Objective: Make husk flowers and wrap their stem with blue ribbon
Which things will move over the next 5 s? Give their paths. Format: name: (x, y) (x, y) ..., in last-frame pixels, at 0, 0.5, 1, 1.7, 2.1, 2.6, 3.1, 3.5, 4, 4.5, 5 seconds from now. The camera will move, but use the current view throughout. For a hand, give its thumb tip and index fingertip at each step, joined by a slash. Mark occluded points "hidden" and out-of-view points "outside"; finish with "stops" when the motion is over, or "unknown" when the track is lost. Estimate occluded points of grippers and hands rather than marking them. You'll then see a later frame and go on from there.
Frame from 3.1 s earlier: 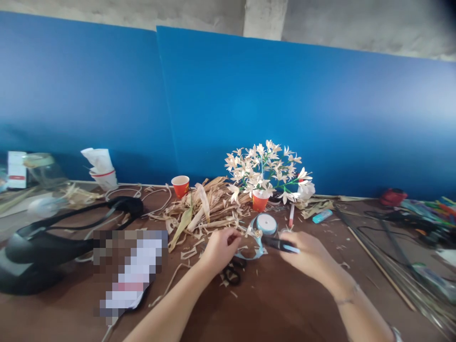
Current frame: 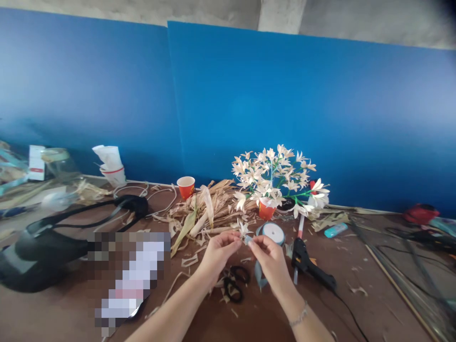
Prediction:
small husk flower with stem: (243, 230) (247, 235) (248, 235) (249, 235) (245, 234) (243, 238) (245, 242) (242, 246) (249, 242) (254, 244) (253, 241)
light blue ribbon: (257, 266) (257, 271) (254, 271) (254, 270) (250, 264) (245, 268) (244, 272) (245, 277) (249, 271) stops
left hand: (242, 241)/(241, 244) (241, 244)/(243, 246) (242, 246)/(245, 248) (241, 246)/(246, 249) (243, 243)/(243, 246) (244, 254)/(243, 255) (241, 261)/(241, 261) (239, 263)/(237, 266) (240, 244)/(243, 245) (253, 250)/(249, 246) (247, 245)/(248, 246)
right hand: (249, 241)/(249, 246) (246, 242)/(250, 250) (247, 241)/(249, 248) (248, 240)/(250, 248) (254, 241)/(256, 230) (256, 252)/(241, 244) (251, 252)/(245, 255) (248, 257)/(243, 264) (255, 248)/(248, 251) stops

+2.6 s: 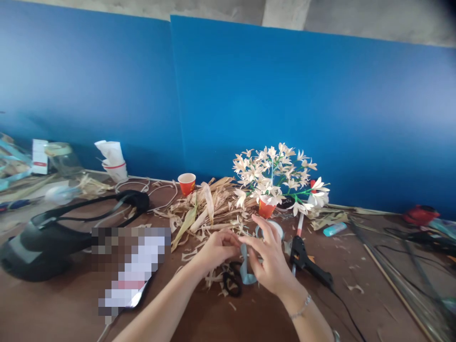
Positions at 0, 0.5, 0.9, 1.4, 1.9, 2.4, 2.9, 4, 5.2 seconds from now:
small husk flower with stem: (243, 235) (244, 238) (241, 243) (249, 239) (253, 241) (252, 238) (248, 236) (247, 241) (248, 243)
light blue ribbon: (244, 263) (243, 267) (244, 271) (247, 267) (246, 266) (246, 266) (241, 260) (239, 255) (243, 261)
left hand: (243, 250)/(242, 251) (240, 257)/(240, 257) (238, 259)/(236, 262) (239, 241)/(242, 241) (252, 247)/(248, 243) (246, 241)/(247, 243) (240, 233)/(239, 235) (239, 236)/(237, 240) (243, 241)/(243, 242)
right hand: (255, 249)/(241, 240) (250, 249)/(244, 251) (247, 253)/(242, 259) (255, 244)/(248, 248) (256, 243)/(250, 245) (254, 244)/(249, 246) (255, 245)/(250, 227) (249, 247)/(245, 238) (251, 239)/(249, 236)

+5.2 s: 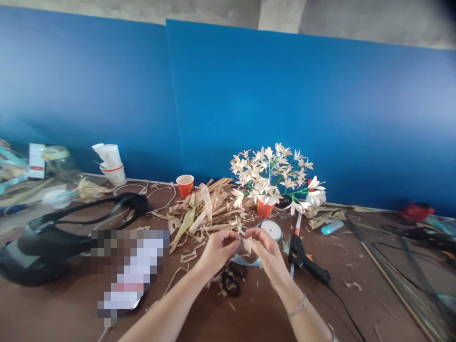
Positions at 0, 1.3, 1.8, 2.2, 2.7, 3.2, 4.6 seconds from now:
small husk flower with stem: (247, 243) (254, 256) (248, 240) (246, 239) (248, 250) (244, 243) (244, 240)
left hand: (241, 241)/(242, 242) (248, 253)/(248, 252) (242, 239)/(239, 245) (245, 244)/(244, 248) (244, 247)/(245, 249) (241, 239)/(237, 244) (242, 240)/(239, 245)
right hand: (250, 239)/(247, 236) (252, 249)/(251, 257) (254, 241)/(251, 232) (247, 242)/(246, 248) (246, 242)/(241, 245) stops

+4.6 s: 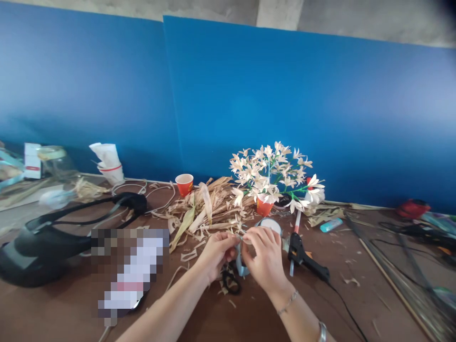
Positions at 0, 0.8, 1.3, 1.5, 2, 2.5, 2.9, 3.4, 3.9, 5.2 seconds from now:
small husk flower with stem: (244, 238) (246, 245) (248, 251) (245, 242) stops

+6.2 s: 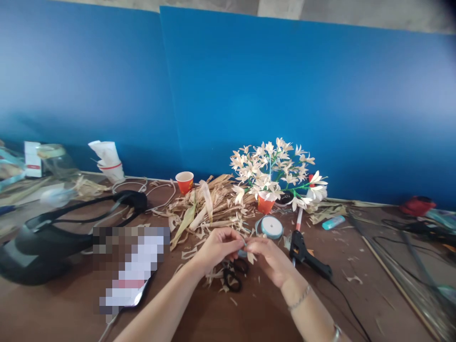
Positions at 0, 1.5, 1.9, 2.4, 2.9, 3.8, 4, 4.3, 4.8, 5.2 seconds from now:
small husk flower with stem: (250, 255) (247, 248) (245, 243) (247, 243) (248, 252) (247, 243) (246, 242) (244, 241) stops
right hand: (247, 248)/(243, 252) (245, 244)/(247, 251) (250, 237)/(246, 237) (248, 242)/(246, 242) (246, 245)/(245, 252) (250, 241)/(248, 245) stops

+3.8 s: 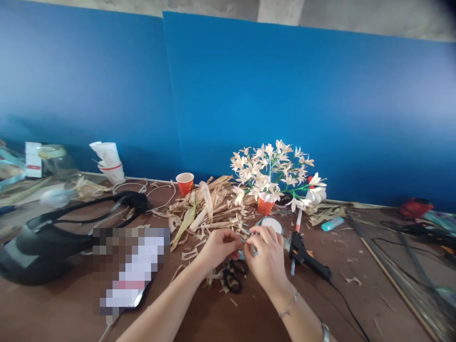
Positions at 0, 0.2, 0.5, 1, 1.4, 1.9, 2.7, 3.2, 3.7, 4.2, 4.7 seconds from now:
small husk flower with stem: (247, 244) (246, 244) (244, 242) (244, 245) (241, 242) (242, 245) (244, 245) (242, 246) (245, 257) (243, 244) (242, 245)
right hand: (250, 242)/(248, 246) (249, 242)/(247, 247) (247, 243)/(245, 248) (246, 244)/(246, 249) (248, 242)/(245, 247) (242, 245)/(243, 249) (246, 245)/(244, 244) (243, 244)/(243, 248) (241, 246)/(242, 256) (248, 243)/(245, 246) (245, 243)/(244, 248)

